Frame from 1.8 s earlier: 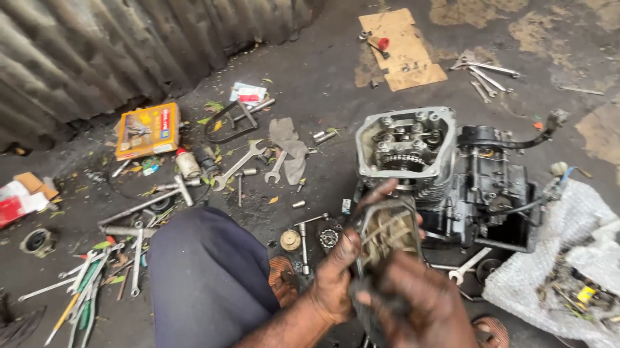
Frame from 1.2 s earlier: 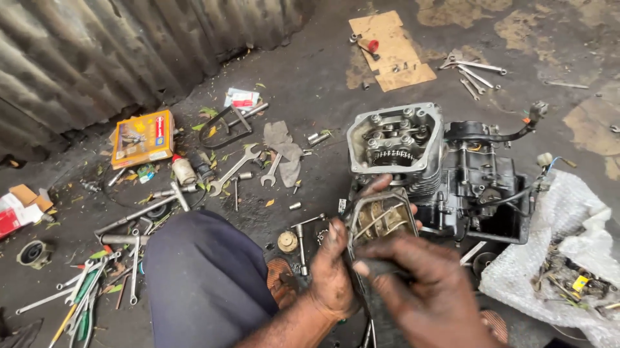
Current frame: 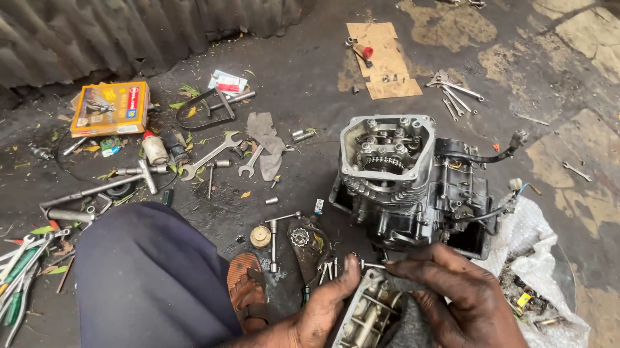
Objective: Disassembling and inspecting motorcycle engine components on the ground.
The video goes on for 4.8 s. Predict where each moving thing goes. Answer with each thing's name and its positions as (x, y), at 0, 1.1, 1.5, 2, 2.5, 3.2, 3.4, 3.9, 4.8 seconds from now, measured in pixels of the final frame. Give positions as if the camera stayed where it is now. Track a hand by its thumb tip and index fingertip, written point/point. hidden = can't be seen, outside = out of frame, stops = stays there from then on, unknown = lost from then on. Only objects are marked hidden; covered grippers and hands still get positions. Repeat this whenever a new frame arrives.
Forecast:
ribbed metal valve cover: (368, 317) (379, 331) (366, 326) (361, 340) outside (365, 333) (375, 340) outside outside
dark cleaning rag: (411, 324) (411, 326) (401, 347) outside outside (453, 347) outside (432, 332) (421, 305)
left hand: (351, 256)/(391, 284) (366, 272)/(394, 296) (358, 264)/(395, 280) (369, 276)/(397, 322) (372, 290)/(393, 335) (355, 258)/(413, 301) (360, 267)/(403, 308) (362, 274)/(392, 313) (373, 304)/(392, 345)
right hand: (416, 289)/(397, 273) (412, 305)/(407, 293) (398, 314)/(393, 292) (402, 313)/(395, 300) outside (482, 307)/(483, 295) (417, 309)/(408, 297) (388, 320)/(381, 305) (416, 320)/(417, 305)

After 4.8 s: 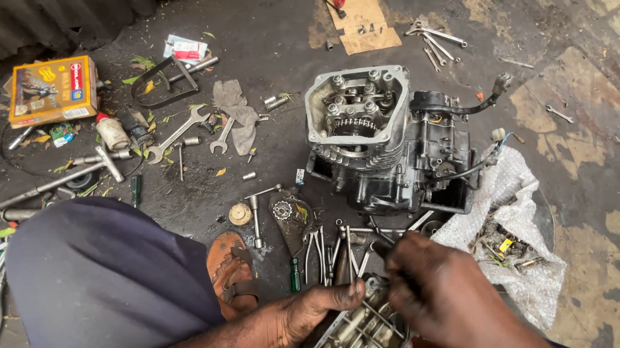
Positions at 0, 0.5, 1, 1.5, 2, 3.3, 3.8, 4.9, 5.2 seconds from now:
ribbed metal valve cover: (366, 325) (365, 325) (366, 322) (360, 330) (356, 302) (371, 295) (356, 292) (342, 259) (327, 234)
dark cleaning rag: (405, 276) (411, 282) (422, 304) (378, 287) (434, 280) (428, 291) (414, 280) (385, 268) (352, 320)
left hand: (356, 278)/(380, 315) (365, 288)/(386, 298) (358, 275)/(397, 307) (362, 283)/(382, 300) (326, 250)/(397, 269) (354, 289)/(374, 259) (333, 284)/(359, 272) (326, 254)/(354, 199) (309, 232)/(328, 186)
right hand: (401, 291)/(401, 276) (393, 296)/(399, 289) (407, 286)/(392, 280) (388, 298)/(398, 281) (436, 279)/(427, 258) (416, 259)/(409, 255) (407, 268)/(412, 276) (372, 255)/(380, 265) (339, 304)/(352, 302)

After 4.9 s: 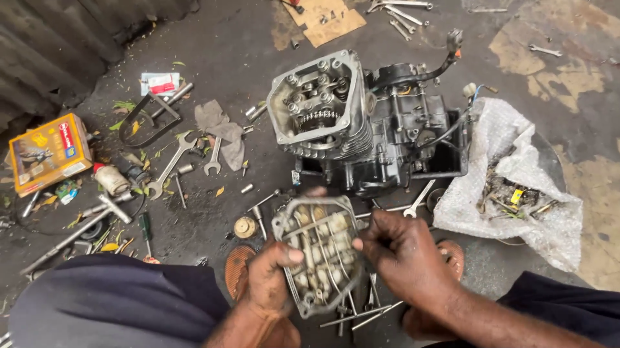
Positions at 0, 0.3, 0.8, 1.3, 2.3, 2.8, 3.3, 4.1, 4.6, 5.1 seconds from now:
ribbed metal valve cover: (320, 254) (307, 233) (303, 238) (299, 241) (308, 251) (291, 250) (290, 243) (294, 249) (293, 241) (358, 291)
dark cleaning rag: (373, 253) (350, 310) (371, 237) (370, 237) (328, 271) (351, 295) (341, 317) (395, 228) (379, 227) (364, 226)
left hand: (297, 253)/(326, 193) (284, 234)/(301, 185) (276, 233)/(308, 201) (269, 239)/(301, 201) (266, 239)/(310, 183) (249, 238)/(294, 180) (247, 237)/(290, 172) (241, 237)/(294, 180) (247, 233)/(290, 180) (332, 288)/(352, 276)
right hand: (359, 244)/(367, 251) (336, 297)/(346, 293) (399, 260)/(384, 249) (381, 256)/(372, 242) (354, 317)/(329, 277) (382, 321)/(356, 297) (354, 316)/(338, 290) (413, 238)/(393, 206) (372, 328)/(351, 309) (379, 248)/(369, 221)

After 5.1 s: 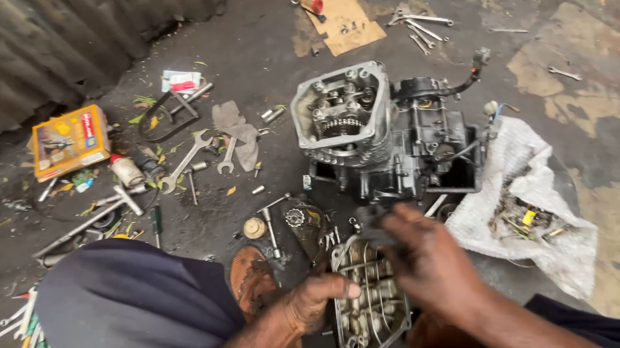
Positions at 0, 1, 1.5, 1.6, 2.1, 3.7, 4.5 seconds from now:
ribbed metal valve cover: (370, 293) (376, 303) (371, 303) (368, 300) (336, 262) (362, 274) (366, 274)
dark cleaning rag: (380, 227) (400, 226) (382, 234) (372, 239) (387, 278) hidden (473, 295)
left hand: (345, 288)/(364, 278) (351, 299)/(358, 283) (348, 287)/(366, 271) (344, 287)/(365, 270) (317, 251)/(346, 247) (350, 273)/(340, 259) (459, 257)/(454, 247)
right hand: (395, 249)/(386, 222) (405, 247)/(394, 229) (402, 261)/(386, 249) (406, 269)/(386, 248) (404, 314)/(391, 277) unknown

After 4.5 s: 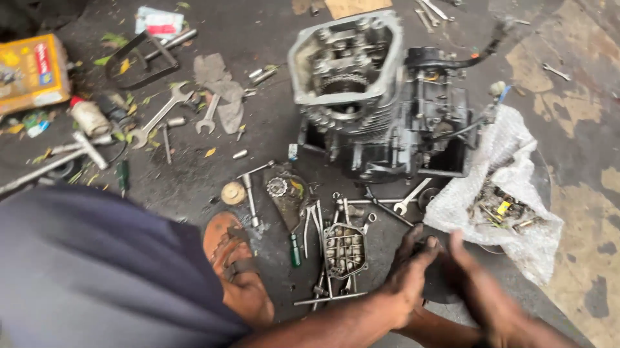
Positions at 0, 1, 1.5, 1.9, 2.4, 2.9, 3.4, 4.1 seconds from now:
dark cleaning rag: (438, 276) (403, 246) (410, 225) (376, 212) (316, 189) (262, 212) (271, 212) (249, 199)
left hand: (428, 239)/(423, 229) (385, 222)/(402, 233) unknown
right hand: (457, 237)/(426, 253) (409, 250)/(427, 234) (413, 209)/(403, 209) unknown

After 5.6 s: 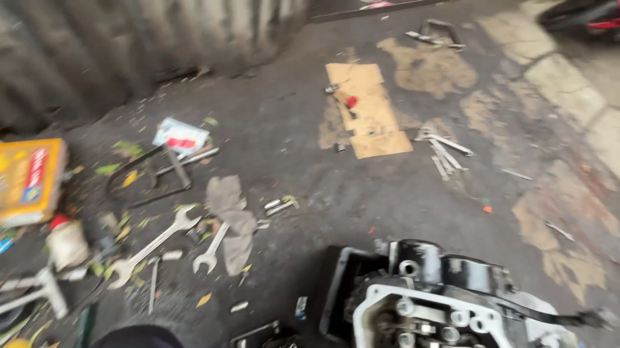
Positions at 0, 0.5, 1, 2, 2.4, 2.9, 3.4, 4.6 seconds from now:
motorcycle engine: (441, 304) (441, 304) (441, 304) (429, 336) (415, 326) outside outside (421, 300)

